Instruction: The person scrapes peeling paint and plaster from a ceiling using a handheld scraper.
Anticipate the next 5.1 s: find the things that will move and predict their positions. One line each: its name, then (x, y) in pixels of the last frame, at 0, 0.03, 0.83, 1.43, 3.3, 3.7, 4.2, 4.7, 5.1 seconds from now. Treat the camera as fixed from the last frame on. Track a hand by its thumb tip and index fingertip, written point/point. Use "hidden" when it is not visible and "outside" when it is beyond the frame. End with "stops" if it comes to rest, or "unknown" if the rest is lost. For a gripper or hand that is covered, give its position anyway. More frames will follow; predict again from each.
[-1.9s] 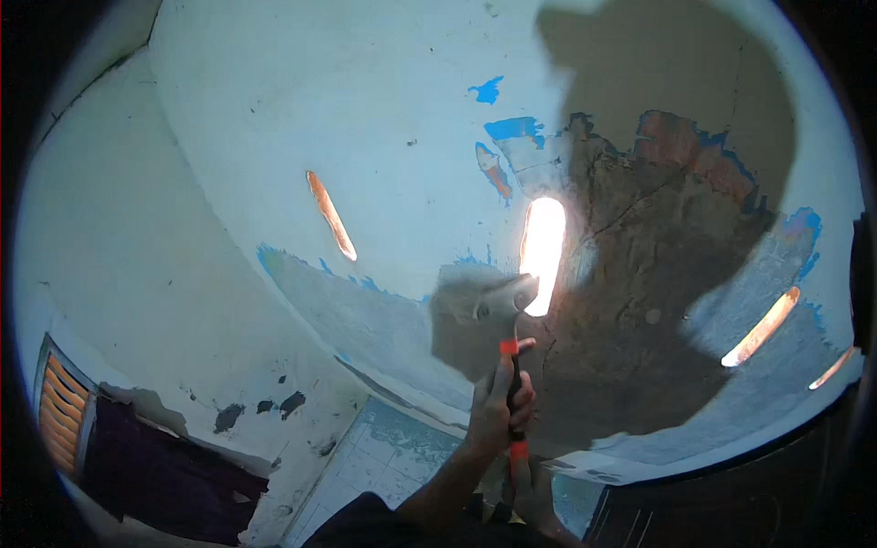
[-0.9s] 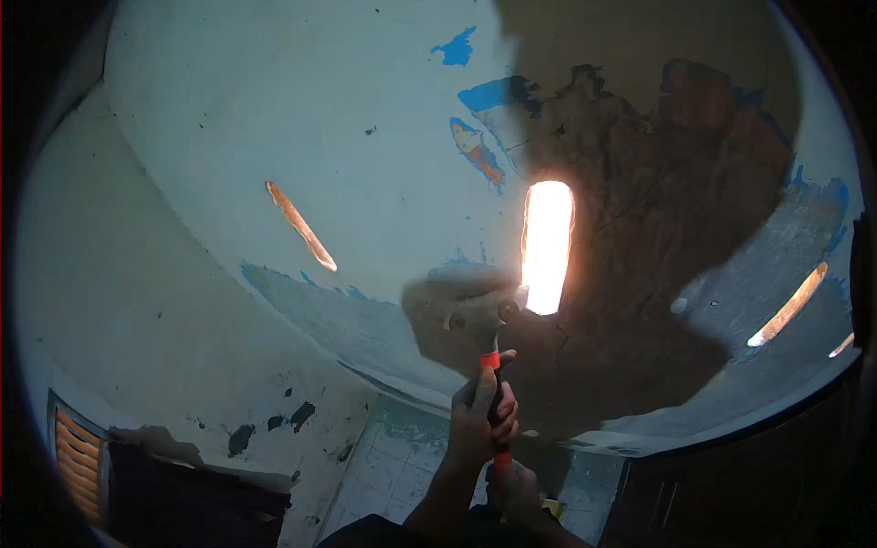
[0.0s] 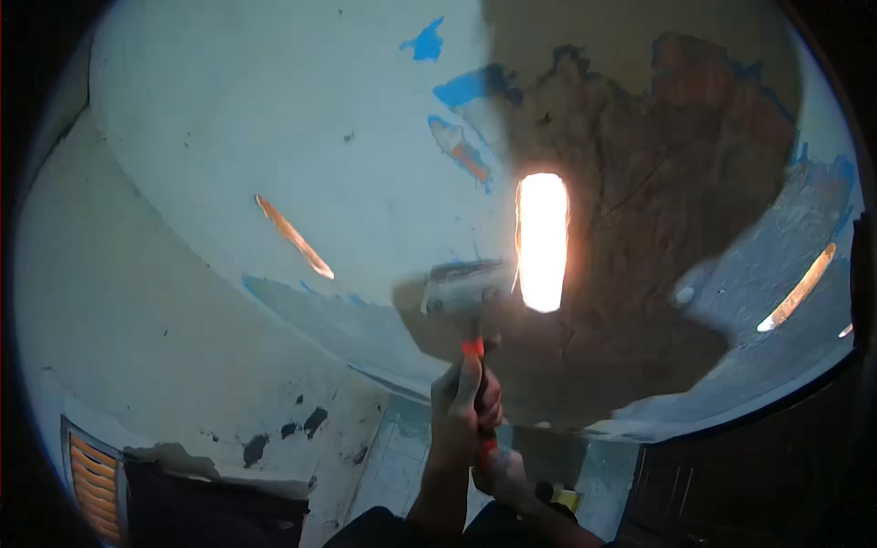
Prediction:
metal scraper with red and black handle: (476, 359) (476, 370) (475, 374) (475, 372) (489, 356) (484, 356) (485, 351) (490, 354) (496, 365)
left hand: (469, 374)/(490, 383) (468, 374)/(486, 395) (469, 371)/(492, 361) (472, 368)/(494, 358) (478, 365)/(500, 354) (480, 365)/(501, 356) (482, 358)/(507, 350) (486, 360)/(512, 353) (490, 364)/(516, 359)
right hand: (485, 459)/(474, 470) (484, 463)/(473, 474) (483, 457)/(467, 468) (482, 460)/(471, 473) (487, 439)/(480, 465) (476, 448)/(466, 456) (479, 456)/(471, 463) (486, 458)/(475, 476) (492, 461)/(480, 477)

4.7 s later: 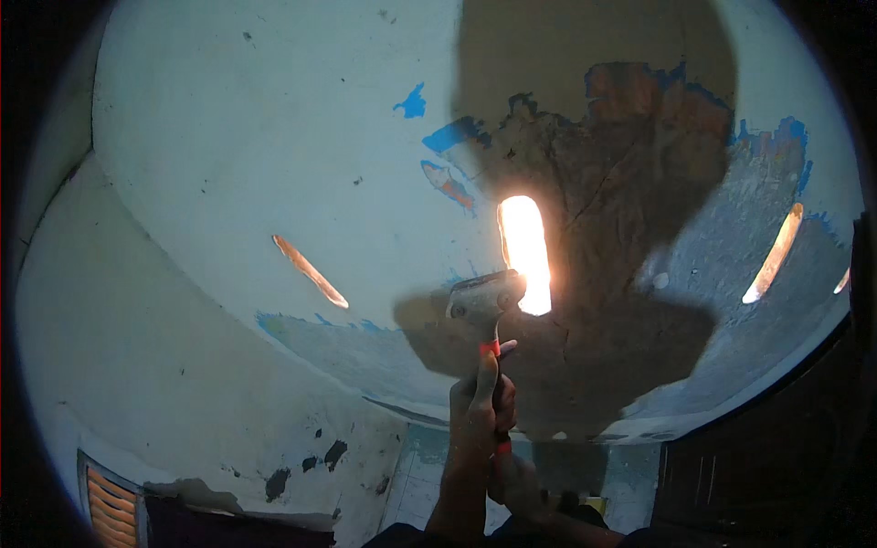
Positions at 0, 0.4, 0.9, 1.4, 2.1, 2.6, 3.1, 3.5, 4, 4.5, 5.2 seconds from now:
metal scraper with red and black handle: (492, 358) (499, 368) (502, 369) (507, 364) (505, 360) (500, 361) (500, 361) (494, 356) (476, 355) (481, 358) (462, 342)
left hand: (487, 360)/(511, 354) (491, 364)/(516, 359) (481, 385)/(523, 389) (486, 379)/(523, 394) (480, 374)/(522, 390) (480, 376)/(523, 389) (476, 369)/(518, 390) (471, 366)/(515, 385) (459, 363)/(501, 381) (464, 366)/(497, 388) (449, 349)/(476, 378)
right hand: (500, 456)/(492, 476) (506, 459)/(496, 477) (517, 461)/(504, 481) (516, 465)/(502, 487) (513, 458)/(505, 478) (511, 458)/(504, 482) (513, 452)/(503, 477) (499, 456)/(494, 486) (486, 448)/(483, 477) (496, 456)/(484, 476) (482, 442)/(476, 467)

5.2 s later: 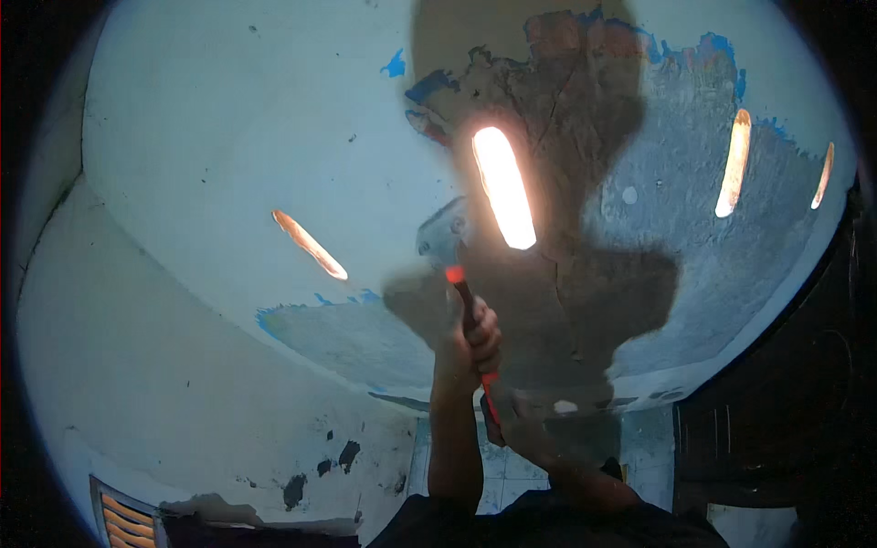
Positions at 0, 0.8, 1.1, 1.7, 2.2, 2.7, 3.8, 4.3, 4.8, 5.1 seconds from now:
metal scraper with red and black handle: (460, 288) (463, 305) (451, 272) (449, 277) (470, 312) (475, 305) (498, 340) (489, 315) (481, 327) (478, 303)
left hand: (449, 293)/(478, 320) (447, 306)/(476, 338) (436, 277)/(468, 308) (429, 279)/(462, 317) (454, 299)/(474, 337) (459, 297)/(479, 336) (496, 341)/(504, 363) (483, 312)/(501, 342) (475, 344)/(497, 339) (462, 331)/(484, 318)
right hand: (494, 387)/(491, 417) (486, 396)/(484, 430) (484, 373)/(482, 406) (479, 373)/(480, 407) (486, 393)/(483, 430) (481, 390)/(475, 432) (505, 411)/(491, 440) (508, 382)/(499, 410) (509, 386)/(495, 411) (503, 375)/(486, 402)

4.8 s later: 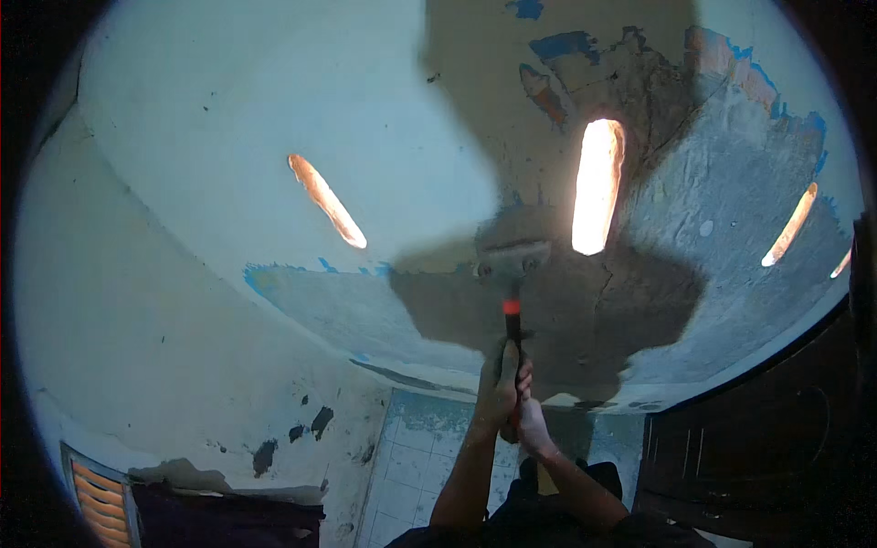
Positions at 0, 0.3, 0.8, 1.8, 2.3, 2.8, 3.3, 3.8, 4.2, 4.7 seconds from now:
metal scraper with red and black handle: (513, 321) (515, 295) (517, 313) (522, 251) (526, 263) (509, 279) (515, 329) (523, 326) (526, 322) (507, 295)
left hand: (510, 341)/(530, 338) (501, 326)/(521, 313) (506, 329)/(531, 325) (519, 289)/(548, 287) (519, 293)/(550, 293) (512, 341)/(524, 346) (510, 415)/(504, 395) (523, 406)/(518, 388) (535, 403)/(533, 387) (542, 393)/(536, 374)
right hand: (529, 387)/(508, 409) (526, 375)/(501, 400) (521, 394)/(503, 411) (536, 367)/(511, 391) (535, 371)/(511, 402) (556, 330)/(534, 334) (503, 333)/(503, 343) (510, 327)/(508, 337) (514, 319)/(511, 331) (501, 301)/(502, 312)

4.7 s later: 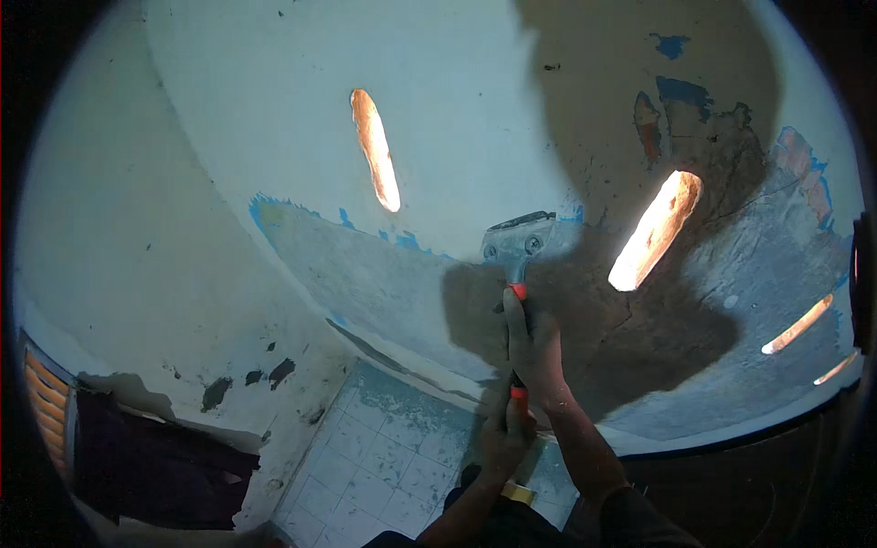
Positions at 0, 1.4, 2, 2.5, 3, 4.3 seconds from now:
metal scraper with red and black handle: (517, 304) (527, 332) (535, 333) (538, 332) (525, 322) (528, 309)
left hand: (522, 411)/(519, 390) (537, 438)/(522, 414) (527, 425)/(528, 405) (534, 428)/(540, 411) (539, 430)/(544, 417) (542, 419)/(560, 430)
right hand: (514, 309)/(510, 320) (514, 316)/(515, 339) (516, 315)/(518, 327) (517, 303)/(523, 334) (505, 299)/(517, 310) (508, 289)/(522, 316)

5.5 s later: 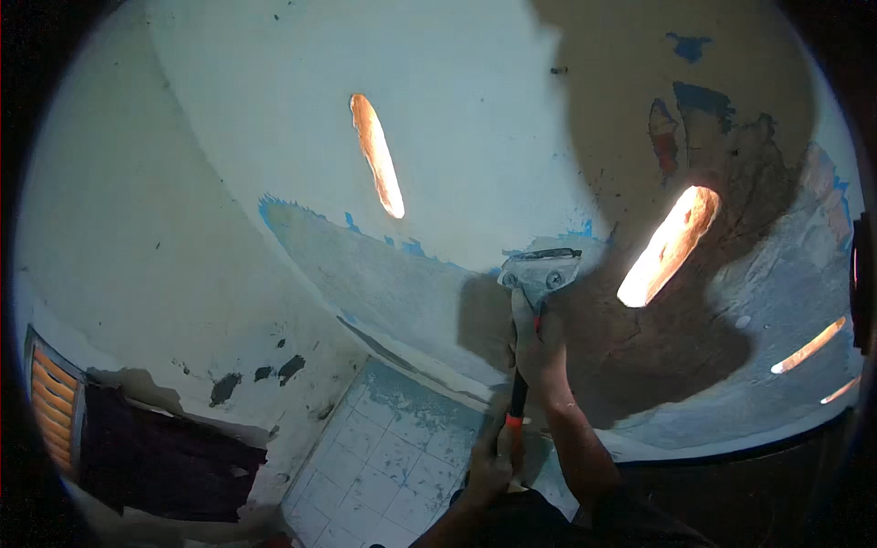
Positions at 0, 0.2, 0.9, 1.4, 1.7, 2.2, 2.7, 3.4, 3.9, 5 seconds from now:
metal scraper with red and black handle: (530, 333) (526, 345) (524, 333) (526, 313) (511, 350) (515, 329) (513, 342) (505, 317) (501, 303) (506, 316)
left hand: (509, 426)/(512, 408) (505, 425)/(506, 405) (501, 424)/(503, 403) (496, 407)/(499, 389) (487, 425)/(486, 403) (475, 421)/(481, 400) (470, 423)/(476, 404) (462, 413)/(472, 402) (453, 406)/(457, 390) (453, 403)/(460, 387)
right hand: (518, 304)/(513, 313) (521, 303)/(520, 337) (518, 286)/(506, 308) (518, 259)/(514, 293) (505, 294)/(498, 313) (511, 280)/(489, 291) (511, 284)/(496, 308) (504, 270)/(491, 290) (509, 264)/(491, 292) (513, 264)/(502, 292)

